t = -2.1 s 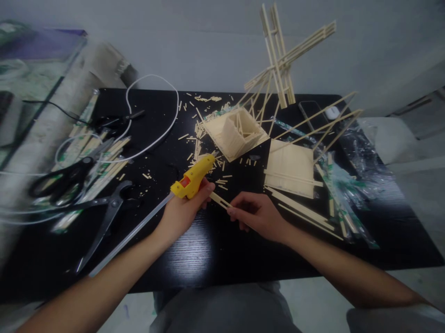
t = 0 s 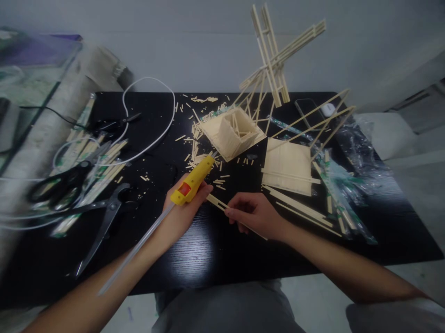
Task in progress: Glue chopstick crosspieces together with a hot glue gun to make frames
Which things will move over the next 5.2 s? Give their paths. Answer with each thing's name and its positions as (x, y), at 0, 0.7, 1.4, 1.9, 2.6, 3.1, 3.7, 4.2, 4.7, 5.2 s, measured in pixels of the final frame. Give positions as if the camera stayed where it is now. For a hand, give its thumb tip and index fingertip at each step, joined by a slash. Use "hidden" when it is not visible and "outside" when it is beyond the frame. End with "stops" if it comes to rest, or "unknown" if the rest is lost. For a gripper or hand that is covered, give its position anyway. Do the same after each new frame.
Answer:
yellow hot glue gun: (193, 180) (193, 181) (193, 182) (191, 180) (195, 183) (195, 183) (193, 182) (193, 181) (187, 178) (180, 176)
right hand: (222, 214)/(229, 215) (221, 220)/(227, 220) (220, 222)/(227, 220) (221, 218)/(228, 219) (221, 218)/(228, 219) (221, 220)/(228, 219) (221, 219)/(228, 219) (221, 219)/(228, 219) (222, 213)/(230, 213) (225, 205)/(231, 209)

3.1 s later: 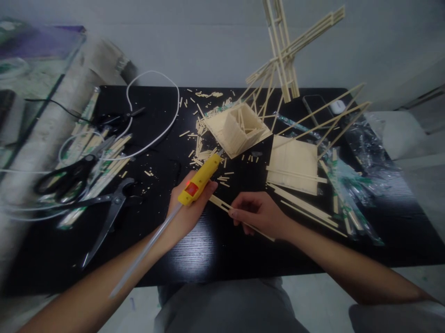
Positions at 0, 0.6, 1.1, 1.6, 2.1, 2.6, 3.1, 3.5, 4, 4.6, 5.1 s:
yellow hot glue gun: (200, 179) (198, 178) (197, 177) (192, 174) (185, 172) (185, 171) (187, 171) (190, 176) (189, 175) (187, 174) (182, 171)
glued chopstick pair frame: (241, 218) (242, 218) (241, 218) (243, 214) (244, 210) (246, 210) (246, 211) (243, 213) (241, 212) (240, 212) (245, 196)
left hand: (214, 183)/(207, 188) (215, 183)/(209, 186) (216, 183)/(209, 185) (213, 179)/(206, 187) (211, 179)/(205, 181) (217, 184)/(209, 179) (219, 187)/(208, 180) (226, 198)/(210, 187) (225, 197)/(208, 186) (224, 196)/(207, 184) (218, 188)/(201, 178)
right hand: (226, 217)/(233, 216) (225, 216)/(232, 216) (225, 215)/(232, 216) (227, 210)/(235, 210) (230, 202)/(236, 206) (233, 199)/(234, 207) (233, 200)/(233, 209) (233, 203)/(233, 212) (233, 205)/(232, 214) (233, 206)/(234, 216) (233, 201)/(233, 194)

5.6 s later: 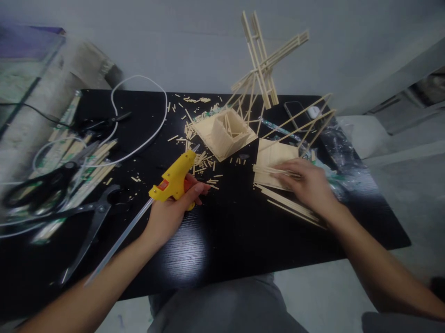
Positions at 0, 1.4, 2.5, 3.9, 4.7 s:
glued chopstick pair frame: (277, 176) hidden hidden (278, 175) (272, 190)
right hand: (275, 173)/(272, 170) (262, 173)/(257, 168) (268, 168)/(262, 162) (268, 168)/(265, 158) (256, 171)/(255, 169)

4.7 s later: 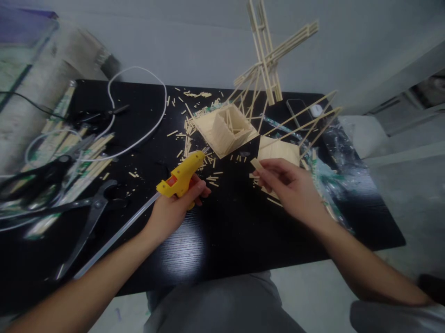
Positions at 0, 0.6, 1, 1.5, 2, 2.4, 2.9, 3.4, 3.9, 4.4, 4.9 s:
yellow hot glue gun: (181, 176) (179, 174) (183, 178) (182, 179) (180, 180) (181, 181) (174, 195) (174, 208) (176, 213) (177, 188) (178, 180)
glued chopstick pair frame: (275, 189) (231, 213) (233, 217) (230, 212) (230, 210) (230, 208) (231, 203) (234, 199) (235, 199) (237, 198) (238, 201)
left hand: (208, 181)/(201, 185) (205, 184)/(198, 180) (211, 188)/(204, 187) (210, 187)/(203, 188) (212, 191)/(204, 191) (215, 191)/(202, 188) (212, 198)/(194, 193) (210, 200)/(192, 197) (211, 202)/(200, 197) (213, 199)/(198, 193) (210, 195)/(202, 188)
right hand: (257, 169)/(257, 166) (208, 204)/(213, 196) (208, 208)/(212, 199) (210, 206)/(212, 199) (210, 205)/(214, 200) (211, 204)/(213, 198) (215, 202)/(213, 198) (221, 202)/(214, 199) (222, 201)/(218, 196) (220, 200)/(218, 193) (225, 191)/(218, 193)

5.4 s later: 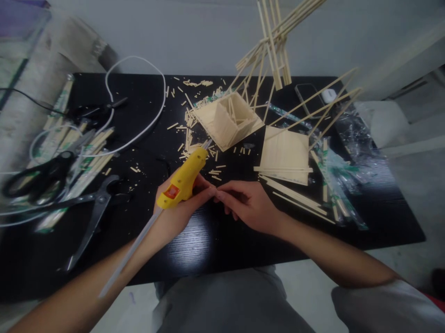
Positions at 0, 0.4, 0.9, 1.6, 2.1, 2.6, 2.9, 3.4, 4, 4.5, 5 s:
yellow hot glue gun: (183, 179) (182, 175) (181, 174) (180, 177) (179, 171) (182, 172) (182, 173) (168, 166) (172, 164) (168, 163) (171, 156)
glued chopstick pair frame: (238, 203) (238, 202) (235, 202) (238, 205) (266, 174) (287, 163) stops
pair of loose chopsticks: (297, 197) (297, 197) (297, 197) (297, 197) (297, 197) (297, 197) (297, 197) (287, 200) (288, 198) (295, 205) (225, 199)
left hand: (216, 188)/(206, 187) (213, 182)/(202, 181) (210, 178)/(202, 184) (213, 182)/(198, 184) (209, 173)/(202, 174) (209, 175)/(204, 178) (208, 175)/(202, 178) (198, 169)/(194, 174) (198, 167)/(193, 172) (195, 166)/(190, 170) (189, 160)/(186, 163)
right hand: (215, 195)/(213, 199) (216, 192)/(216, 199) (216, 191)/(215, 199) (213, 197)/(215, 202) (258, 173)/(256, 175) (278, 157)/(272, 159) (282, 182)/(282, 185) (283, 197)/(279, 196) (279, 194)/(278, 198) (279, 189)/(275, 195) (218, 198)/(216, 201)

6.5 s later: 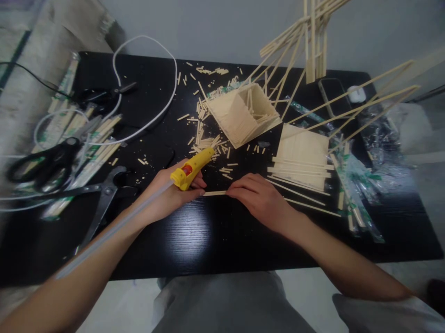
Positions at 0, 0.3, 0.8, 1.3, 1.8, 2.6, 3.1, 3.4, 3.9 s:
yellow hot glue gun: (192, 168) (191, 167) (190, 166) (184, 159) (184, 159) (193, 164) (195, 167) (195, 166) (196, 173)
left hand: (206, 192)/(200, 179) (206, 190)/(200, 179) (206, 187)/(200, 177) (203, 176)/(194, 167) (200, 174)/(191, 166) (200, 191)/(195, 175) (203, 193)/(197, 178) (202, 194)/(196, 180) (203, 197)/(198, 181)
right hand: (232, 194)/(225, 196) (233, 193)/(227, 195) (230, 191)/(227, 187) (235, 180)/(229, 182) (210, 196)/(206, 196) (215, 195)/(210, 193) (211, 194)/(209, 194) stops

